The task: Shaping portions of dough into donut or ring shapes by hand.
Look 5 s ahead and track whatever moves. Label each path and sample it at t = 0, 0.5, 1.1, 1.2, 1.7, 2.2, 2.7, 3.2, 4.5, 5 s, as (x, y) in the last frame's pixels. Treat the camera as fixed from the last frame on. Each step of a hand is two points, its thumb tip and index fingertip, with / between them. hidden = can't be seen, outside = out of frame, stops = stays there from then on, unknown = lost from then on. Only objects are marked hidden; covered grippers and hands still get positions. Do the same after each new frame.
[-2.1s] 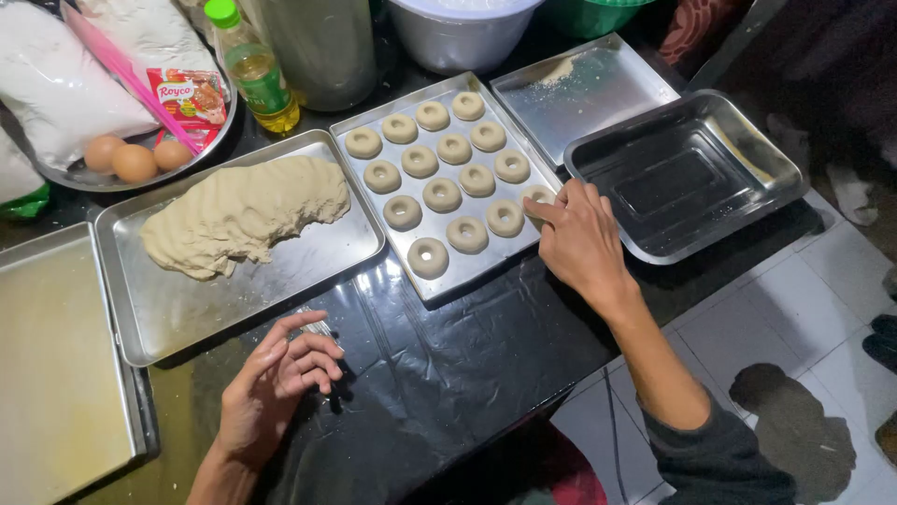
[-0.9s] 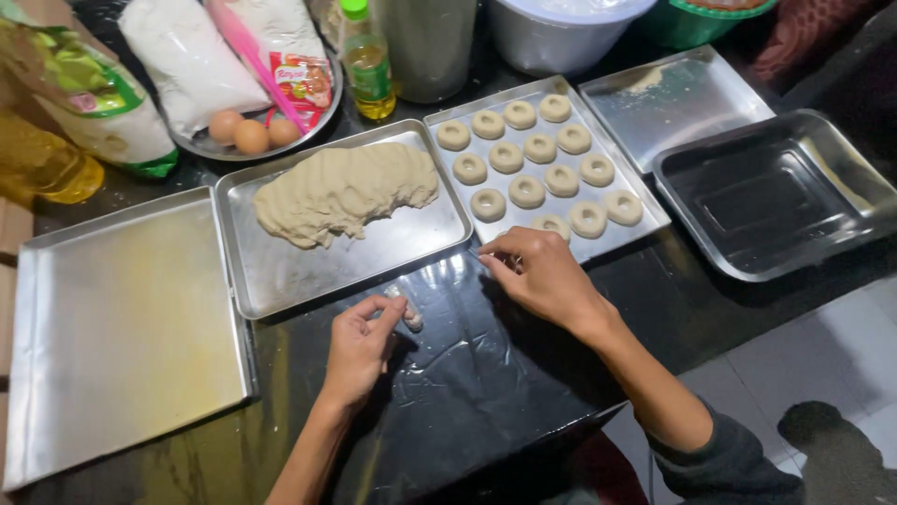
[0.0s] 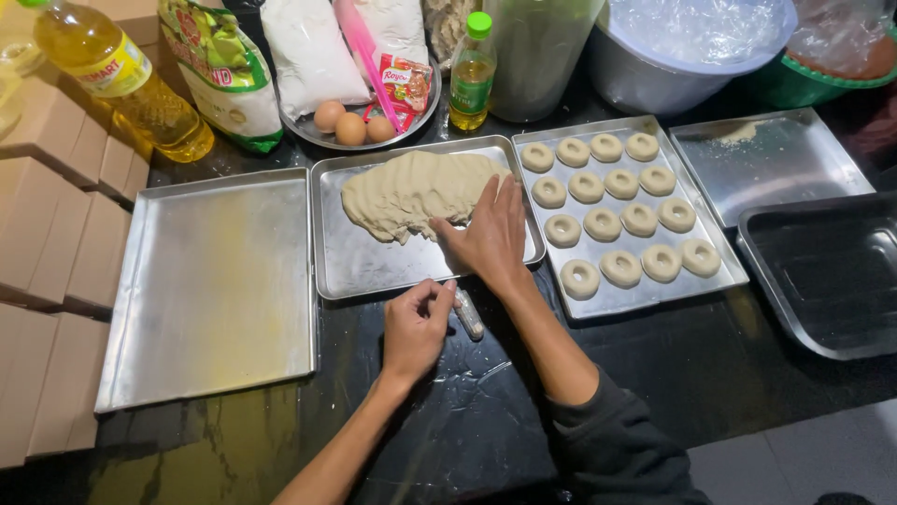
small portion of beige dough: hidden hidden hidden hidden hidden hidden hidden hidden (485, 197) (445, 210)
left hand: (452, 284)/(453, 305) (464, 217)/(456, 211) (464, 219)/(447, 209) (465, 218)/(448, 210) (464, 214)/(452, 209) (470, 211)/(450, 207) (466, 211)/(449, 203) (463, 208)/(452, 205) (459, 207)/(446, 205) (422, 192)/(441, 202)
right hand: (435, 223)/(499, 177) (459, 222)/(491, 172) (458, 217)/(503, 174) (463, 220)/(503, 178) (461, 210)/(493, 191) (475, 206)/(491, 183) (473, 205)/(489, 189) (471, 207)/(484, 182) (495, 204)/(494, 176) (454, 219)/(439, 199)

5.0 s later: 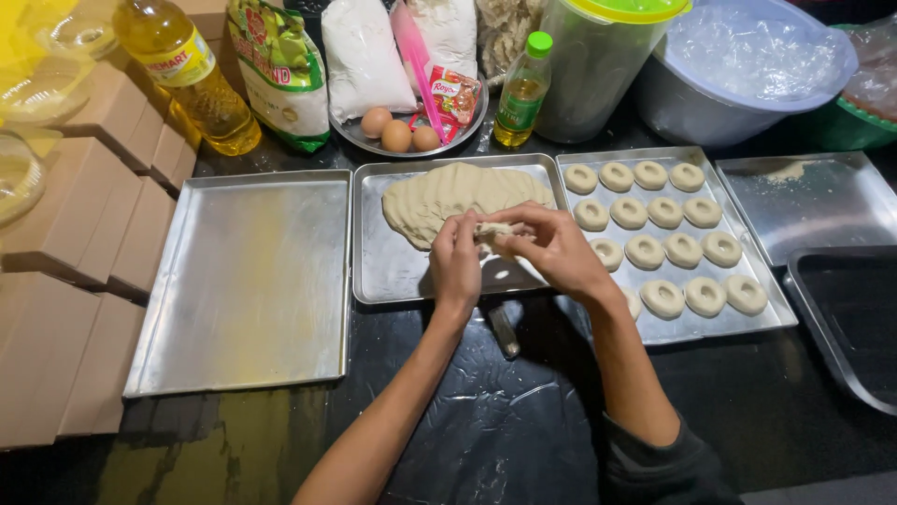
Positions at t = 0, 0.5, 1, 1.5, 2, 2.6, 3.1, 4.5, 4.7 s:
small portion of beige dough: (491, 233) (465, 276) (443, 274) (423, 270) hidden hidden (412, 286) (468, 312) (465, 299)
left hand: (469, 213)/(485, 224) (468, 226)/(492, 234) (436, 226)/(450, 271) (401, 224)/(431, 251) (403, 233)/(479, 244) (405, 240)/(460, 242) (385, 231)/(440, 232) (475, 285)/(489, 264) (493, 288)/(488, 264)
right hand: (501, 243)/(488, 222) (478, 259)/(482, 243) (484, 223)/(481, 239) (438, 271)/(437, 248) (466, 238)/(467, 250) (459, 244)/(460, 276) (415, 304)/(410, 244) (513, 229)/(530, 222) (524, 226)/(535, 218)

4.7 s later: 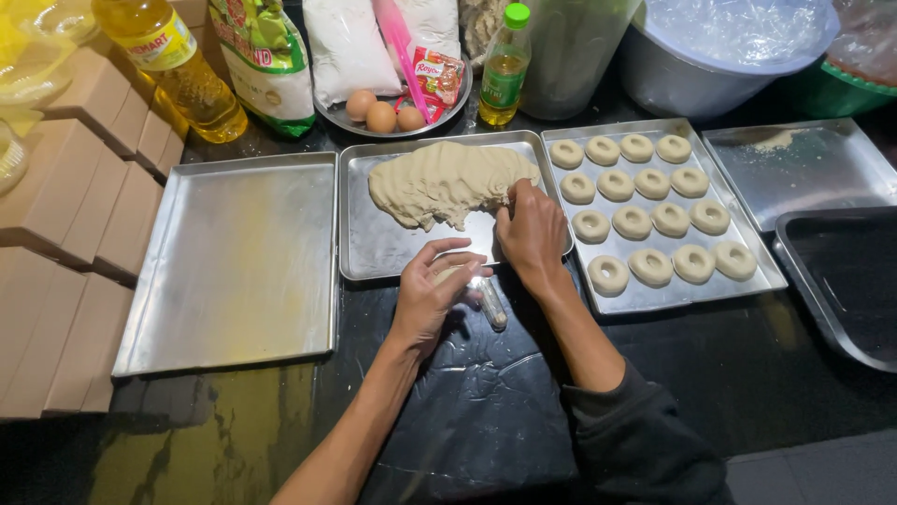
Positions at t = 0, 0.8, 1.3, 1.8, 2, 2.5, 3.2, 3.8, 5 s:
small portion of beige dough: (447, 276) (434, 274) (422, 265) (427, 275) (420, 261) (425, 269) (431, 264) (419, 261) (451, 259)
left hand: (473, 264)/(469, 242) (454, 248)/(465, 245) (407, 231)/(436, 227) (429, 237)/(447, 234) (440, 242)/(449, 235) (429, 235)/(455, 231) (454, 246)/(466, 244) (405, 230)/(437, 235) (384, 221)/(421, 211)
right hand: (505, 207)/(515, 199) (500, 211)/(506, 204) (433, 276)/(426, 259) (439, 265)/(447, 250) (455, 250)/(452, 240) (470, 209)/(468, 208) (469, 197)/(466, 204) (417, 278)/(413, 235) (449, 247)/(431, 220)

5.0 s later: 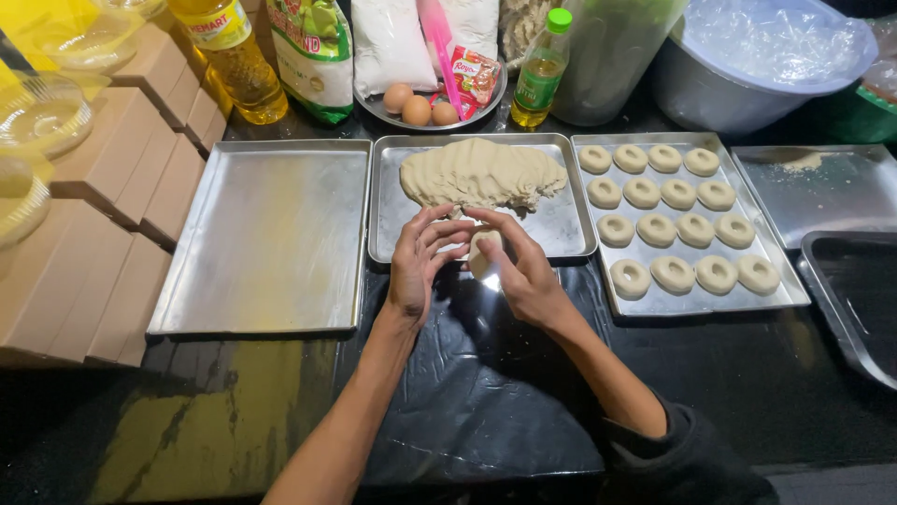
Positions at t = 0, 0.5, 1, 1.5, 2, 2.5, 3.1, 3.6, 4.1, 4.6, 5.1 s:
small portion of beige dough: (484, 254) (485, 245) (495, 251) (471, 272) (472, 270) (472, 271) (448, 266) (453, 272) (457, 263) (462, 255) (455, 253)
left hand: (419, 213)/(453, 206) (421, 213)/(460, 211) (431, 216)/(466, 222) (456, 221)/(482, 273) (478, 236)/(486, 268) (482, 241)/(503, 238) (439, 223)/(448, 275) (420, 218)/(458, 270) (439, 225)/(469, 274) (454, 224)/(482, 257) (452, 225)/(465, 259)
right hand: (483, 242)/(466, 214) (468, 274)/(468, 203) (477, 246)/(464, 244) (469, 259)/(452, 223) (492, 247)/(475, 211) (512, 233)/(484, 212) (499, 239)/(478, 223) (460, 280)/(451, 256) (467, 265)/(463, 248) (464, 266)/(466, 244) (495, 232)/(496, 216)

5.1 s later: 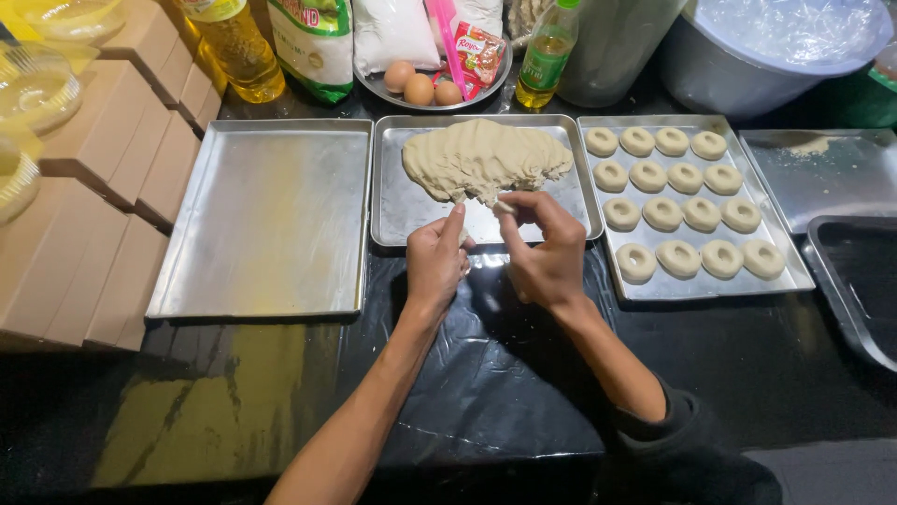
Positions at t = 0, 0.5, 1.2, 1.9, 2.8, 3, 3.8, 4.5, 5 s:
small portion of beige dough: (461, 236) (453, 239) (444, 233) (473, 244) (479, 248) (512, 244) (480, 237) (486, 241) (476, 242)
left hand: (458, 207)/(470, 242) (478, 235)/(478, 214) (450, 198)/(452, 225) (469, 204)/(487, 242) (460, 206)/(498, 221) (458, 218)/(460, 251) (480, 217)/(492, 253) (482, 217)/(492, 259) (456, 199)/(498, 244)
right hand: (504, 213)/(505, 197) (507, 204)/(517, 199) (481, 204)/(480, 183) (501, 215)/(502, 202) (462, 252)/(468, 221) (496, 225)/(492, 232) (501, 234)/(462, 204) (481, 257)/(476, 198) (474, 260)/(467, 221)

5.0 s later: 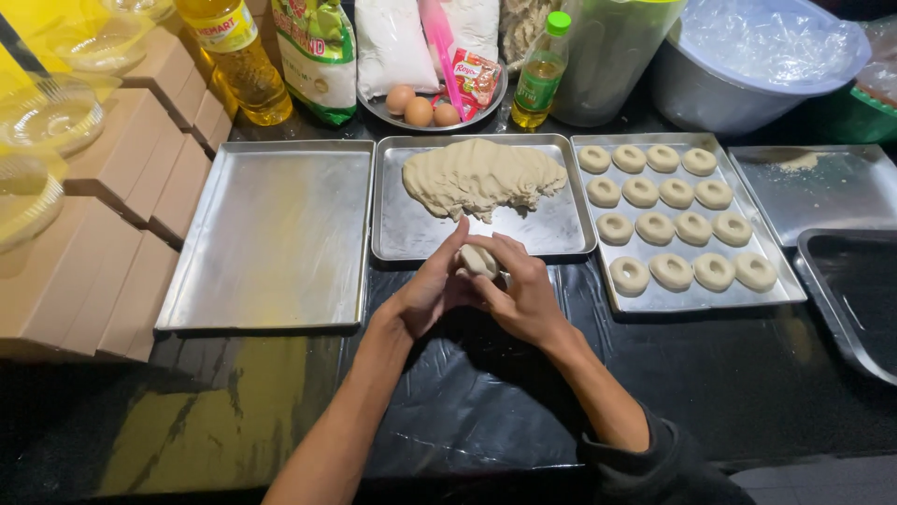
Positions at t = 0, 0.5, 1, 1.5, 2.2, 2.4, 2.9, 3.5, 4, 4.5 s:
left hand: (458, 219)/(499, 262) (476, 231)/(481, 278) (485, 242)/(499, 281) (479, 230)/(493, 262) (458, 221)/(494, 258) (469, 225)/(484, 285) (483, 239)/(479, 279) (478, 234)/(494, 265) (483, 241)/(499, 259) (460, 221)/(488, 274)
right hand: (476, 278)/(469, 241) (474, 281)/(472, 212) (501, 246)/(470, 231) (475, 297)/(476, 216) (472, 273)/(468, 246) (475, 269)/(465, 246) (479, 269)/(470, 225) (475, 278)/(468, 227) (474, 288)/(473, 223) (474, 276)/(464, 248)

